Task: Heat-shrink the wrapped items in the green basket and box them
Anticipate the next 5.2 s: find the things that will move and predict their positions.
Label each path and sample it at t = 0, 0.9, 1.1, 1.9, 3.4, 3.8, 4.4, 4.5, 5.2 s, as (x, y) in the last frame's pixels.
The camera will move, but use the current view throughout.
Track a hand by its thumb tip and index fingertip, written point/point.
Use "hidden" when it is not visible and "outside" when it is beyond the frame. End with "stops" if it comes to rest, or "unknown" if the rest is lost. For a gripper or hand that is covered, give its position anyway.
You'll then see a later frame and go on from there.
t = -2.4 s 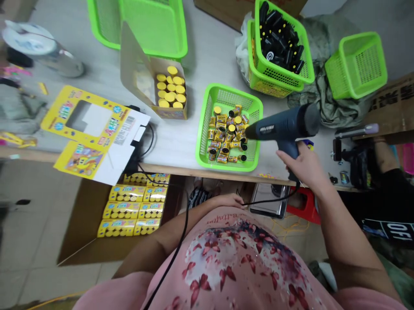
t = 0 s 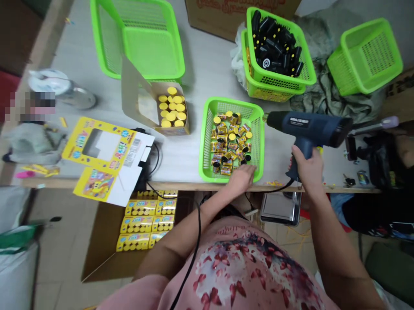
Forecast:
dark blue heat gun: (309, 130) (323, 158) (323, 160) hidden (316, 167) (302, 148) (320, 153) (323, 159) (256, 155)
left hand: (253, 173)/(255, 170) (249, 164)/(249, 152) (241, 137)/(235, 126) (224, 164)/(220, 162) (225, 160)/(228, 157) (214, 163)/(214, 156) (239, 157)/(235, 149) (244, 171)/(243, 168) (238, 203)/(238, 201)
right hand: (291, 145)/(296, 151) (307, 174)/(309, 179) (309, 178)/(310, 183) unknown

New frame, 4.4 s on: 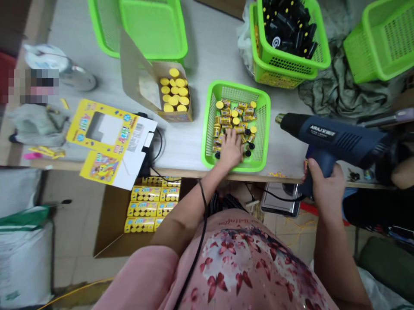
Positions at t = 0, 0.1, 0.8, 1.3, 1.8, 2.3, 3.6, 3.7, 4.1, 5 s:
dark blue heat gun: (329, 140) (332, 147) (260, 142) (342, 155) (337, 170) (334, 162) (327, 149) (320, 149) (308, 136) (285, 117)
left hand: (242, 145)/(238, 137) (247, 160)/(246, 157) (240, 191)/(240, 189) (241, 164)/(236, 165) (246, 166)/(242, 165) (250, 158)/(248, 154) (244, 168)/(242, 162) (230, 162)/(223, 153) (248, 180)/(250, 176) (225, 149)/(231, 146)
right hand: (310, 159)/(314, 166) (312, 165)/(317, 174) (258, 170)/(267, 160) (322, 174)/(326, 181) (318, 187)/(320, 192) (316, 180)/(319, 185) (306, 172)/(315, 176) (303, 172)/(310, 177) (295, 162)/(307, 164) (278, 138)/(287, 142)

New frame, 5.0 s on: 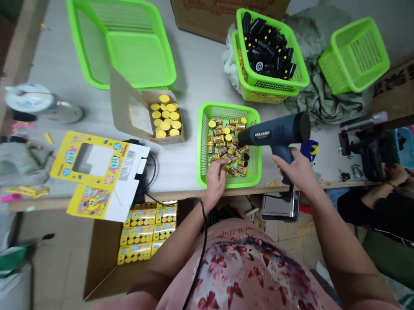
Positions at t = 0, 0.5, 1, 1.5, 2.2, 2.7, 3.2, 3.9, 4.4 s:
dark blue heat gun: (277, 134) (294, 140) (310, 144) (259, 118) (317, 151) (328, 157) (313, 150) (294, 140) (264, 141)
pile of small yellow wrapped containers: (228, 146) (233, 144) (239, 142) (233, 152) (232, 145) (230, 143) (235, 143) (232, 144) (231, 149)
right hand: (273, 155)/(281, 156) (292, 157)/(294, 159) (303, 162)/(300, 162) (255, 143)/(262, 139) (304, 167)/(306, 171) (313, 172)/(312, 178) unknown

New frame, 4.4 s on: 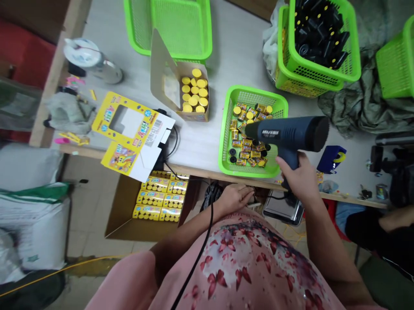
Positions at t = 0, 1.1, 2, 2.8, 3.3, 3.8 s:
dark blue heat gun: (288, 135) (365, 205) (351, 204) (328, 172) (305, 161) (302, 161)
pile of small yellow wrapped containers: (249, 138) (258, 139) (251, 132) (248, 134) stops
left hand: (253, 194)/(252, 192) (252, 169)/(257, 164) (253, 158)/(250, 155) (256, 171)/(258, 168) (233, 175)/(239, 175) (251, 193)/(254, 196)
right hand: (280, 160)/(290, 157) (361, 219)/(334, 211) (343, 215)/(327, 212) (318, 188)/(312, 192) (299, 180)/(297, 178) (298, 183)/(298, 182)

